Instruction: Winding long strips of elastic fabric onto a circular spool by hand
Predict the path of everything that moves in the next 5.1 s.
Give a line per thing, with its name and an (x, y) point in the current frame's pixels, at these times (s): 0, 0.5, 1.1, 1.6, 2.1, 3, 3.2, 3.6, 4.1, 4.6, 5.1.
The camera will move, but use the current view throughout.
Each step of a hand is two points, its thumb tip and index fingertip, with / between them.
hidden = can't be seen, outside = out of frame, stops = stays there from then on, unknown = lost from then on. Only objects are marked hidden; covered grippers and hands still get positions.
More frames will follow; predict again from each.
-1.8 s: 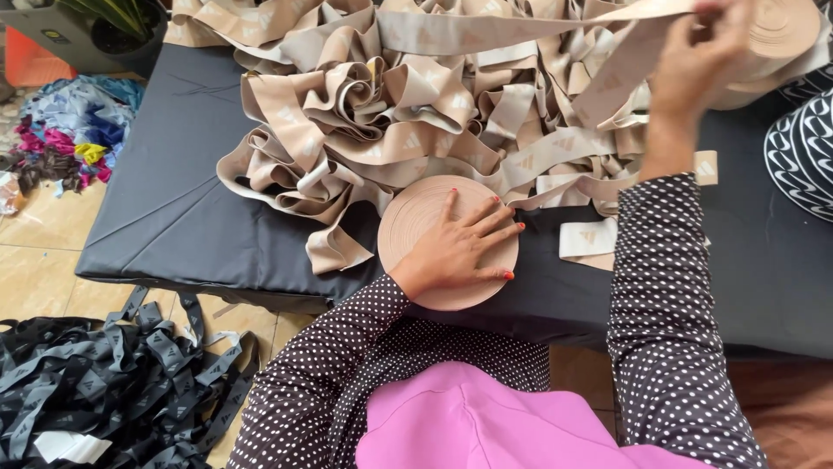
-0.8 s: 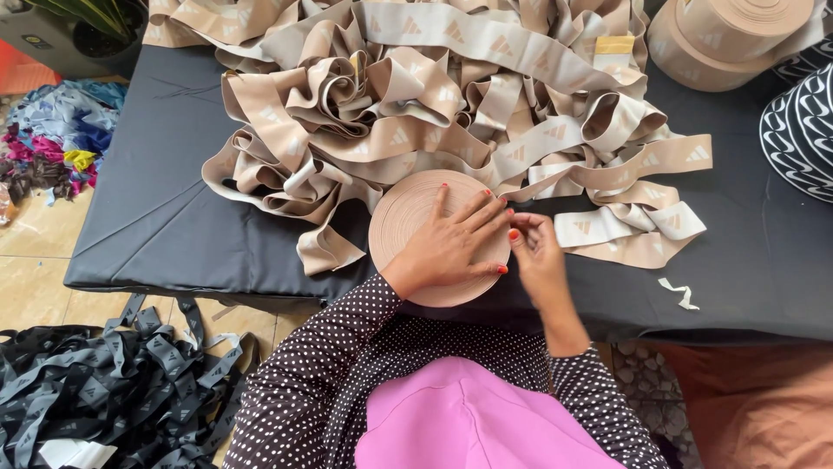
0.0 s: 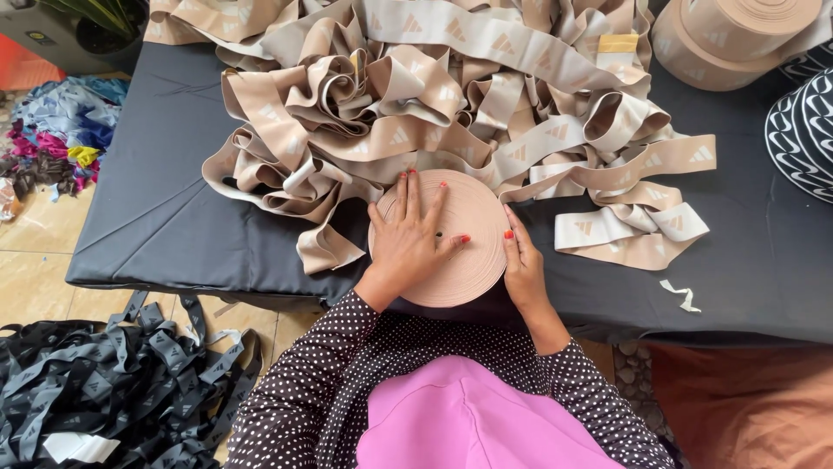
loose beige elastic strip: (599, 179) (598, 178) (594, 174) (588, 174) (588, 173) (583, 175) (581, 174) (580, 173) (581, 168) stops
left hand: (469, 239)/(444, 187) (474, 256)/(458, 198) (472, 263)/(471, 203) (473, 259)/(472, 199) (472, 278)/(451, 222) (449, 290)/(457, 230) (449, 288)/(458, 228) (449, 256)/(433, 198) (446, 253)/(443, 208) (443, 231)/(437, 183) (433, 239)/(406, 186)
right hand: (509, 230)/(506, 206) (513, 233)/(508, 213) (501, 208)/(494, 198) stops

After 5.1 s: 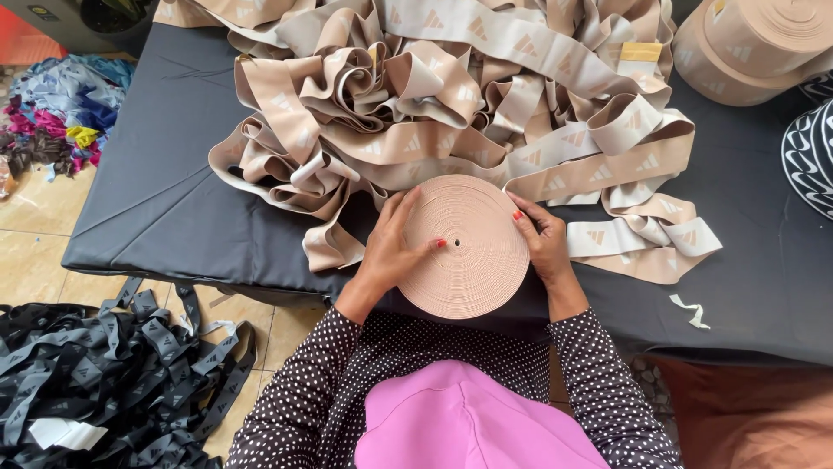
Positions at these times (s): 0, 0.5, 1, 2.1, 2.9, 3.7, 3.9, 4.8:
loose beige elastic strip: (599, 172) (590, 171) (589, 174) (583, 172) (579, 174) (571, 174) (569, 178) (564, 190)
left hand: (445, 243)/(420, 188) (447, 241)/(452, 184) (486, 291)/(471, 224) (512, 315)/(499, 242) (462, 333)/(495, 262) unknown

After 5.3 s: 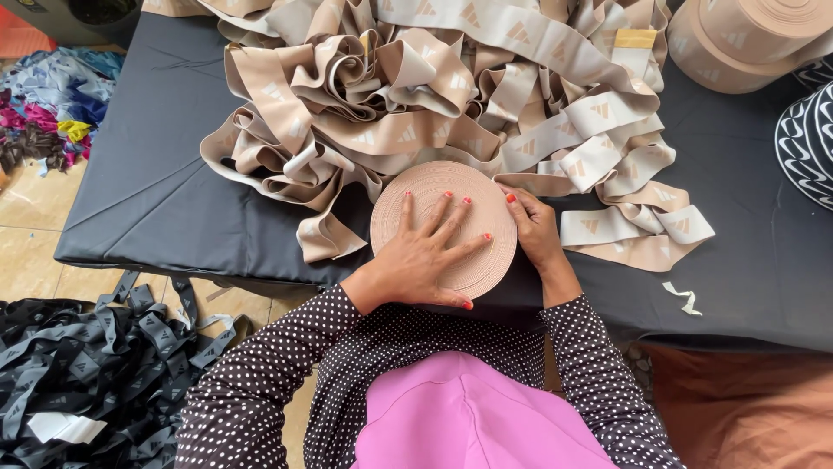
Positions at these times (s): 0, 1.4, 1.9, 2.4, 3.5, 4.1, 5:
loose beige elastic strip: (553, 180) (560, 166) (562, 165) (564, 163) (566, 161) (564, 157) (564, 151)
left hand: (472, 312)/(487, 238) (456, 281)/(476, 214) (457, 276)/(477, 216) (501, 293)/(482, 210) (477, 273)/(466, 204) (458, 284)/(471, 215) (487, 285)/(489, 213)

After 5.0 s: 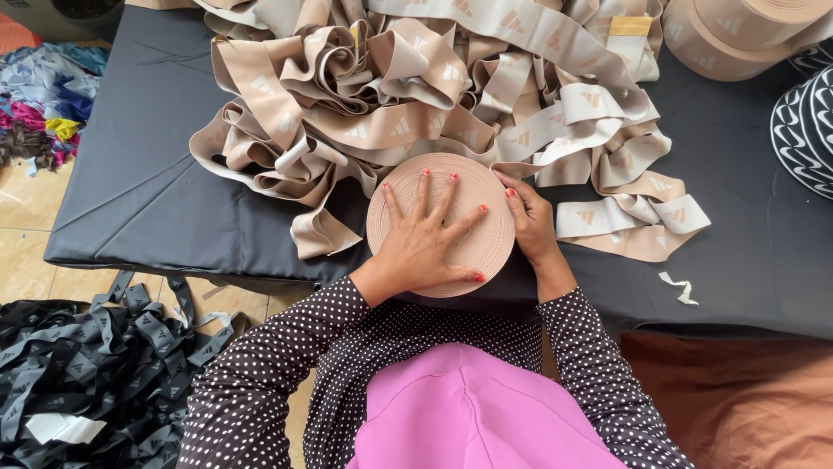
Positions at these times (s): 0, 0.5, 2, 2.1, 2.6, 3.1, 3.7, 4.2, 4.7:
loose beige elastic strip: (560, 146) (558, 142) (552, 131) (552, 132) (552, 132) (549, 131) stops
left hand: (484, 282)/(486, 209) (457, 294)/(485, 226) (438, 286)/(456, 220) (441, 282)/(457, 218) (475, 281)/(472, 213) (471, 281)/(471, 214) (455, 289)/(470, 224) (442, 295)/(475, 232) (452, 288)/(475, 224)

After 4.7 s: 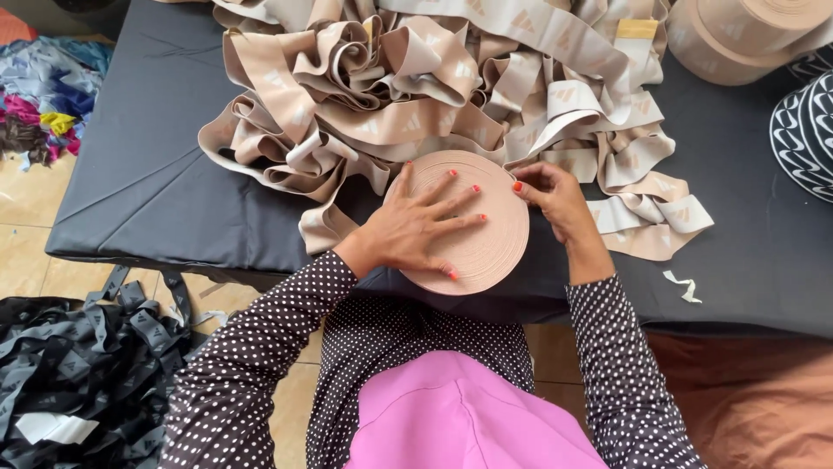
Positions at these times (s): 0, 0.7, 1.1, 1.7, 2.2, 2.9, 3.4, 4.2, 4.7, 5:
beige elastic roll: (456, 221) (454, 224) (454, 223) (451, 224) (453, 233) stops
loose beige elastic strip: (552, 130) (550, 129) (554, 127) (550, 127) (553, 131) (579, 110) (654, 52) (564, 85) (547, 109) (664, 111)
left hand: (459, 284)/(482, 221) (535, 298)/(542, 225) (513, 267)/(519, 194) (487, 258)/(490, 186) (482, 253)/(486, 186) (507, 220)/(503, 189) (503, 217)/(506, 182) (502, 218)/(506, 182) (505, 219)/(503, 188) (503, 219)/(506, 182)
right hand: (508, 185)/(515, 170) (583, 172)/(531, 169) (571, 177)/(527, 172) (536, 188)/(518, 180) (523, 193)/(511, 188) (619, 118)/(635, 112) (805, 14)/outside (624, 74)/(619, 61) (548, 136)/(545, 124) (726, 112)/(766, 93)

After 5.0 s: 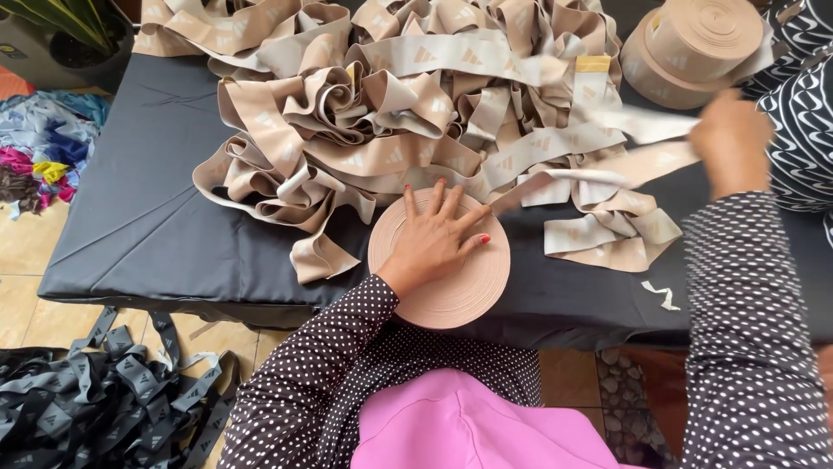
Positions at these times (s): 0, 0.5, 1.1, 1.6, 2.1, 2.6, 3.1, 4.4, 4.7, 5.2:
loose beige elastic strip: (631, 137) (643, 144) (624, 168) (620, 177) (619, 161) (523, 121) (575, 86) (571, 32) (525, 106) (596, 202)
right hand: (686, 137)/(719, 119) (814, 47)/(790, 34) (713, 164)/(689, 150) (692, 181)/(688, 178) (672, 171)/(682, 174) (530, 129)/(532, 109) (605, 100)/(611, 97) (656, 0)/outside (538, 118)/(539, 77) (497, 237)/(493, 214)

